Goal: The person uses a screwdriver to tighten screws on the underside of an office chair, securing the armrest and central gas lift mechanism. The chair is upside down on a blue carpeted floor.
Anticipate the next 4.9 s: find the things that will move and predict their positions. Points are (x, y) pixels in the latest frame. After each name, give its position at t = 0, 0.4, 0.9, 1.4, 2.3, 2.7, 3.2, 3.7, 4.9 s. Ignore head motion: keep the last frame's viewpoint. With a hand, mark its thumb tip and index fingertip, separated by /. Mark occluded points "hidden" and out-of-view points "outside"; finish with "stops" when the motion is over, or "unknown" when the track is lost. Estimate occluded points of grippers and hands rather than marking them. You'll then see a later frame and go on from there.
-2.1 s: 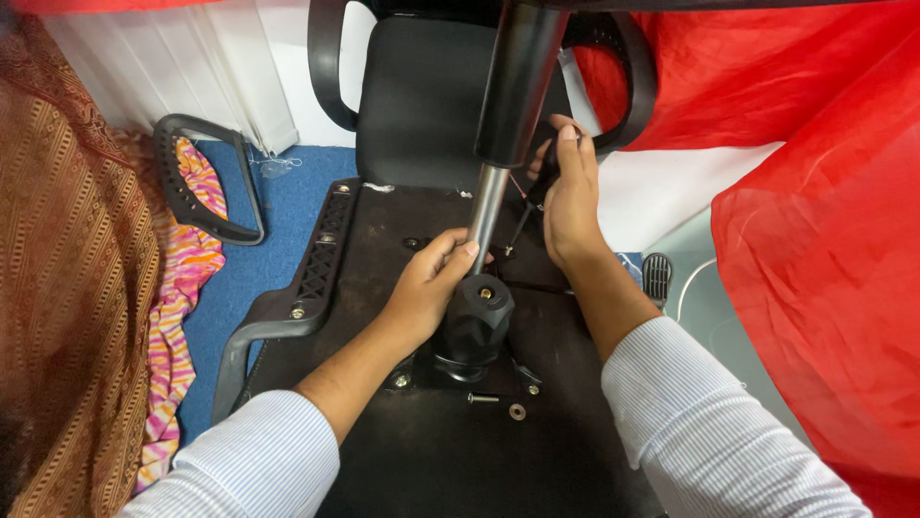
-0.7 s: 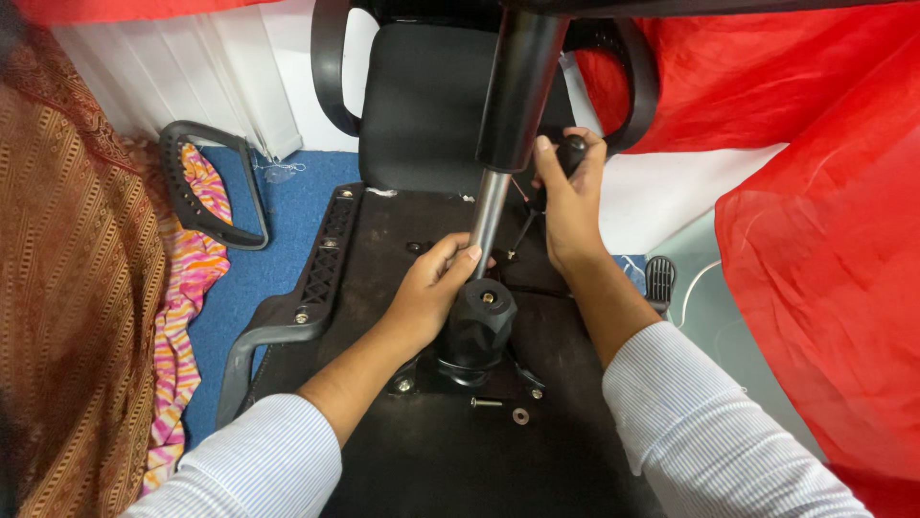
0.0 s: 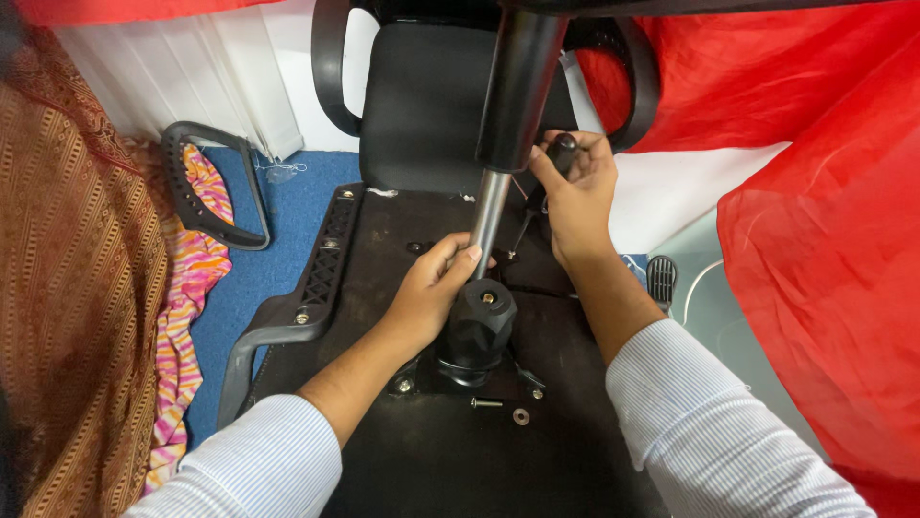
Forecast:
black-handled screwdriver: (540, 193) (543, 188) (543, 194) (546, 198) (544, 193) (550, 197) (544, 198) (554, 209) (541, 190)
right hand: (533, 146)/(559, 132) (552, 146)/(560, 135) (539, 151)/(574, 138) (538, 151)/(576, 144) (544, 148)/(564, 134) (554, 147)/(561, 141) (544, 152)/(577, 142) (559, 149)/(573, 164) (564, 158)/(561, 137)

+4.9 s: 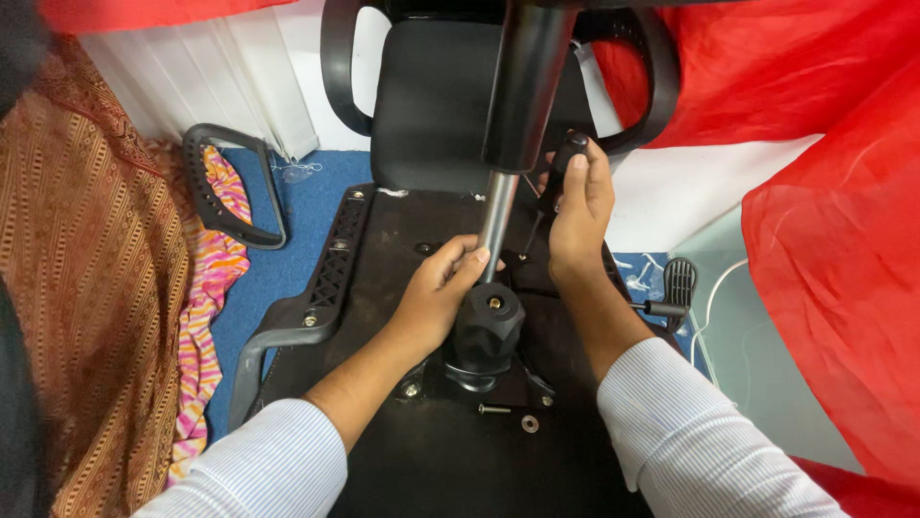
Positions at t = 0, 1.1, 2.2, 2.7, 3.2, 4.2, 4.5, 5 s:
black-handled screwdriver: (552, 191) (562, 204) (558, 210) (566, 214) (561, 206) (566, 209) (550, 206) (558, 216)
right hand: (575, 158)/(573, 138) (568, 160)/(589, 149) (558, 163)/(574, 154) (587, 161)/(587, 171) (565, 165)/(585, 156) (596, 159)/(585, 150) (548, 169)/(571, 151) (558, 163)/(573, 156)

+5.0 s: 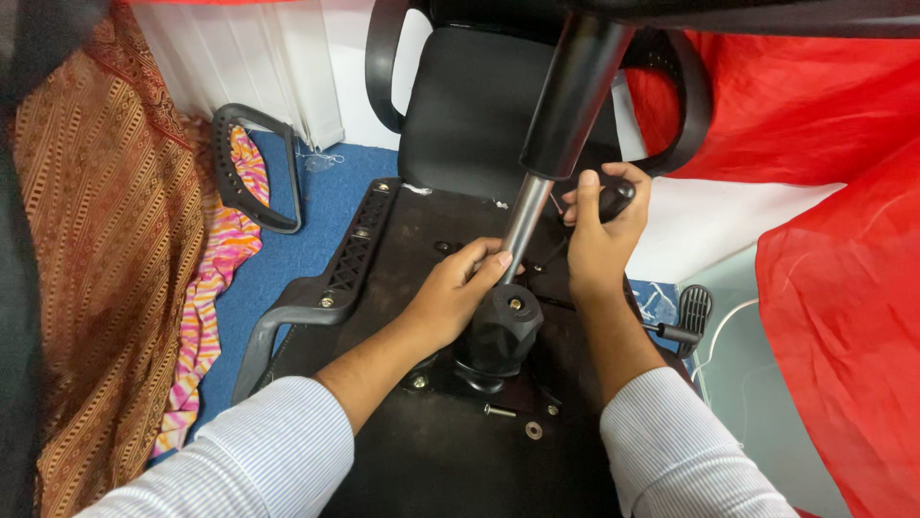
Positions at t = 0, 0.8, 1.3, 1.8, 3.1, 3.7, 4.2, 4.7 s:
black-handled screwdriver: (582, 226) (587, 224) (574, 216) (568, 213) (606, 280) (591, 405) (555, 430) (556, 426)
left hand: (506, 256)/(519, 253) (508, 257)/(520, 257) (506, 258)/(519, 257) (504, 256)/(517, 255) (498, 263)/(505, 241) (478, 255)/(484, 241) (482, 251)/(489, 240) (467, 248)/(476, 231)
right hand: (589, 174)/(604, 169) (616, 174)/(613, 174) (586, 176)/(587, 163) (573, 175)/(576, 162) (567, 288)/(577, 276) (557, 428)/(558, 389) (518, 452)/(493, 401) (541, 431)/(502, 395)

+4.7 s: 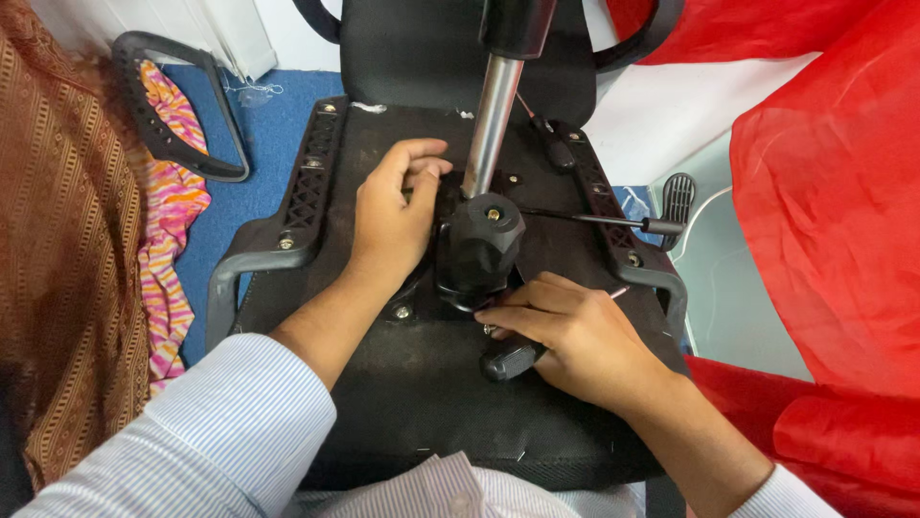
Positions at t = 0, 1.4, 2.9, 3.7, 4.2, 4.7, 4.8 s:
black-handled screwdriver: (546, 341) (499, 111) (450, 145) (449, 144) (501, 140) (583, 133) (590, 138)
silver screw: (489, 328) (447, 127) (415, 159) stops
left hand: (431, 170)/(439, 149) (395, 169)/(393, 146) (407, 160)/(402, 146) (415, 165)/(404, 145) (410, 163)/(410, 153) (411, 166)/(395, 141) (410, 165)/(387, 138)
right hand: (532, 349)/(487, 318) (443, 124)/(453, 114) (413, 163)/(414, 150) (417, 167)/(415, 151) (474, 109)/(485, 113) (563, 92)/(569, 95) (562, 97)/(570, 92)

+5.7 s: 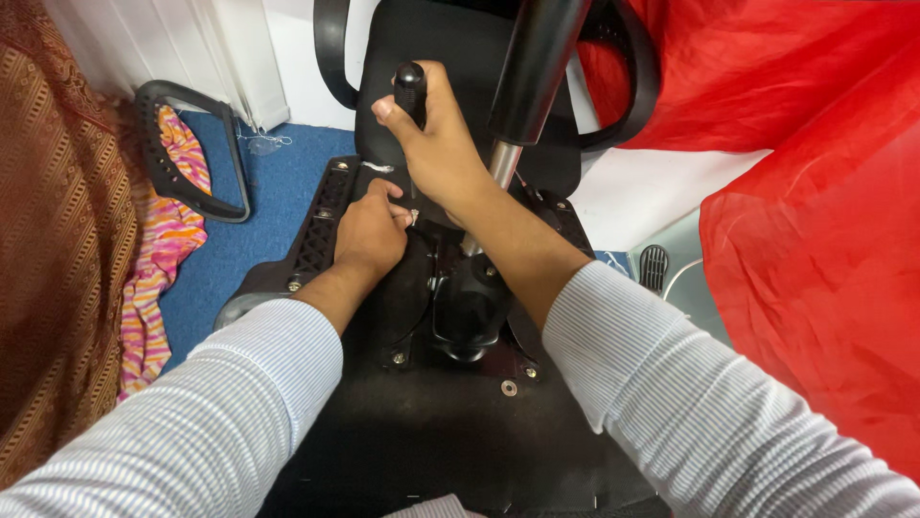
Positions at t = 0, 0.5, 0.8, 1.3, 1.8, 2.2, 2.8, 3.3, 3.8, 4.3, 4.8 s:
right hand: (376, 104)/(392, 83) (395, 110)/(410, 82) (377, 116)/(404, 90) (403, 90)/(410, 88) (408, 84)/(402, 73) (408, 80)/(407, 47) (401, 92)/(395, 64) (411, 78)/(421, 48) (399, 79)/(398, 46) (400, 87)/(402, 62) (405, 69)/(410, 54)

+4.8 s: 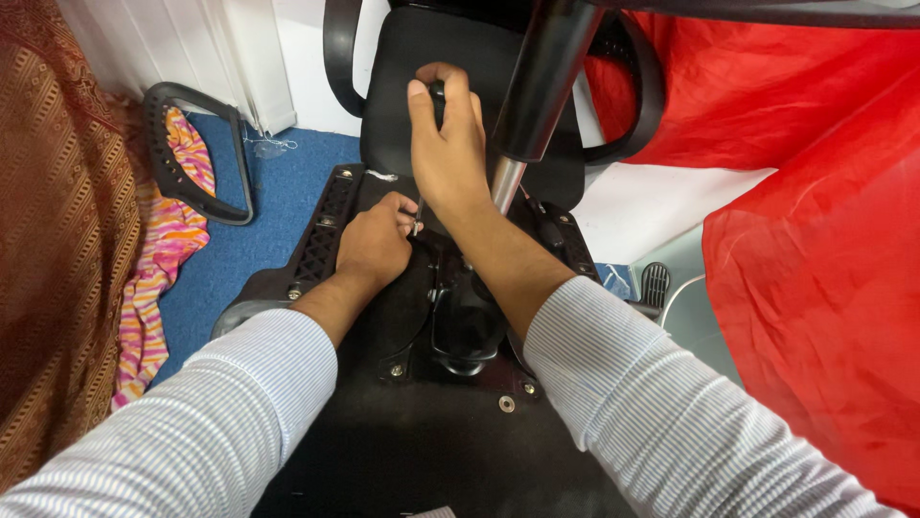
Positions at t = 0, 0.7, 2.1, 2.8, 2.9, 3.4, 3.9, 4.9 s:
right hand: (413, 82)/(419, 66) (399, 98)/(407, 69) (411, 98)/(409, 76) (410, 92)/(409, 76) (417, 90)/(404, 76) (401, 107)/(394, 85) (399, 102)/(407, 83) (414, 92)/(407, 53)

